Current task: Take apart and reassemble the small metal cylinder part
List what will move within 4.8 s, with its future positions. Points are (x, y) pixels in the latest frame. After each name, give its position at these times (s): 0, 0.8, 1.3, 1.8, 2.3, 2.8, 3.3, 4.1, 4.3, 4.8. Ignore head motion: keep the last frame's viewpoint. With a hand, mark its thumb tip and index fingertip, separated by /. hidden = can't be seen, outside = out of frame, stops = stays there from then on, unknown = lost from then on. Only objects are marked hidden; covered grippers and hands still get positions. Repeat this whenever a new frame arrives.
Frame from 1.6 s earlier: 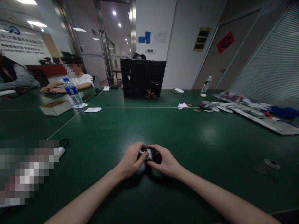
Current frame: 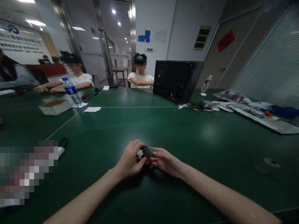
small grey cylindrical motor core: (148, 152) (147, 158) (146, 161) (146, 157) (148, 157) (148, 157) (150, 156) (148, 154) (147, 154) (147, 157)
left hand: (144, 157)/(147, 151) (145, 161)/(150, 154) (146, 163)/(152, 156) (146, 160)/(149, 155) (147, 162)/(152, 155) (146, 160)/(148, 154) (143, 151)/(147, 149) (146, 157)/(148, 150) (148, 158)/(148, 152) (149, 164)/(149, 159)
right hand: (153, 154)/(147, 154) (146, 163)/(142, 157) (146, 166)/(142, 157) (146, 161)/(143, 158) (147, 159)/(144, 157) (146, 163)/(145, 155) (153, 162)/(147, 147) (152, 158)/(145, 152) (152, 156)/(145, 152) (151, 159)/(147, 159)

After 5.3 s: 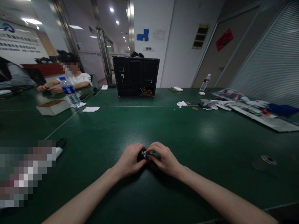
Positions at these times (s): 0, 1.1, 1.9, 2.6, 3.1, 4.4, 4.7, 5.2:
small grey cylindrical motor core: (144, 155) (145, 154) (224, 133) (224, 135) (224, 137) stops
tiny metal fitting: hidden hidden (151, 154) (151, 154) (151, 154) (153, 147) (154, 144) (154, 148)
left hand: (147, 160)/(147, 155) (149, 164)/(146, 147) (150, 166)/(146, 147) stops
right hand: (150, 155)/(146, 155) (148, 160)/(143, 149) (218, 133)/(223, 133) (205, 130)/(215, 124) (153, 158)/(149, 151) (156, 146)/(153, 145) (157, 144)/(155, 144) (156, 150)/(155, 146)

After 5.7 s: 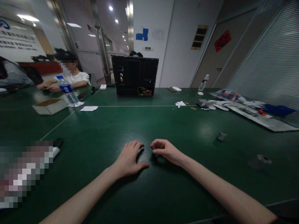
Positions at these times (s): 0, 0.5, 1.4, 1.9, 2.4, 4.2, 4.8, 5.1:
hollow metal cylinder housing: (260, 162) (260, 162) (260, 162) (260, 162) (260, 162) (215, 148) (133, 160) (138, 156)
tiny metal fitting: (152, 149) (152, 147) (177, 126) (230, 126) (223, 131) hidden (219, 132) (219, 132)
left hand: (148, 165)/(146, 148) (149, 165)/(146, 148) (149, 165)/(146, 148) (148, 166)/(145, 148) (148, 166)/(145, 148) (145, 168)/(143, 150) (138, 161)/(142, 152) (137, 159)/(144, 150)
right hand: (153, 153)/(151, 147) (153, 149)/(153, 147) (177, 126)/(178, 125) (229, 128)/(230, 126) (223, 131)/(224, 131) (208, 147)/(206, 145) (144, 165)/(134, 153) (141, 167)/(137, 146)

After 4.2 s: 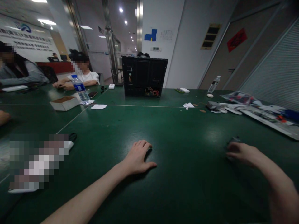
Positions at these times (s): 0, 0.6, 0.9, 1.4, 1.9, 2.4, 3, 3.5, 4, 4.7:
hollow metal cylinder housing: (233, 151) (156, 157) (159, 154) (159, 154) (159, 154) (157, 154) (156, 153) (153, 154) (154, 152) (155, 154)
left hand: (158, 166)/(154, 148) (150, 159)/(154, 151) (149, 156)/(156, 148) (152, 156)/(153, 149) (158, 160)/(157, 150) (155, 160)/(158, 152) (156, 159)/(156, 152) (156, 160)/(155, 150) (155, 160)/(154, 152) (155, 160)/(153, 155)
right hand: (221, 151)/(220, 149) (157, 163)/(147, 151) (154, 165)/(150, 144) (154, 167)/(152, 151) (156, 164)/(150, 152) (157, 164)/(151, 155) (156, 165)/(152, 155) (154, 163)/(151, 155) (154, 163)/(151, 156) (155, 165)/(152, 156)

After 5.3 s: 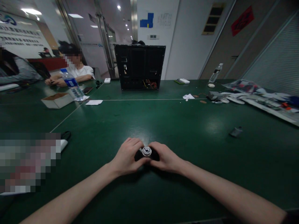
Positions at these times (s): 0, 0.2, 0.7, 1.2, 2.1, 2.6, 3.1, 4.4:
hollow metal cylinder housing: (147, 152) (145, 151) (145, 152) (147, 146) (140, 150) (142, 148) stops
left hand: (149, 158)/(145, 152) (147, 155)/(145, 152) (145, 150)/(144, 153) (146, 151)/(145, 153) (145, 154)/(145, 147) (142, 152)/(145, 145) (149, 160)/(147, 150) (147, 156)/(144, 148)
right hand: (148, 163)/(147, 154) (147, 166)/(144, 145) (147, 166)/(144, 142) (150, 154)/(145, 140) (147, 164)/(141, 142) (149, 156)/(143, 142) (148, 152)/(145, 150) (154, 150)/(150, 149)

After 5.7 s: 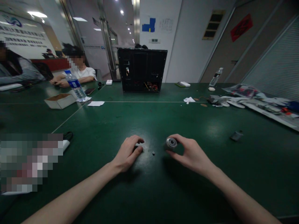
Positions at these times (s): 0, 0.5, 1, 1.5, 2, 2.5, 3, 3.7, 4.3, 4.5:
hollow metal cylinder housing: (171, 145) (224, 154) (284, 164) stops
tiny metal fitting: (153, 153) (153, 153) (153, 153) (151, 152) (154, 148) (154, 147) (155, 145) (155, 146) (153, 149) (152, 149)

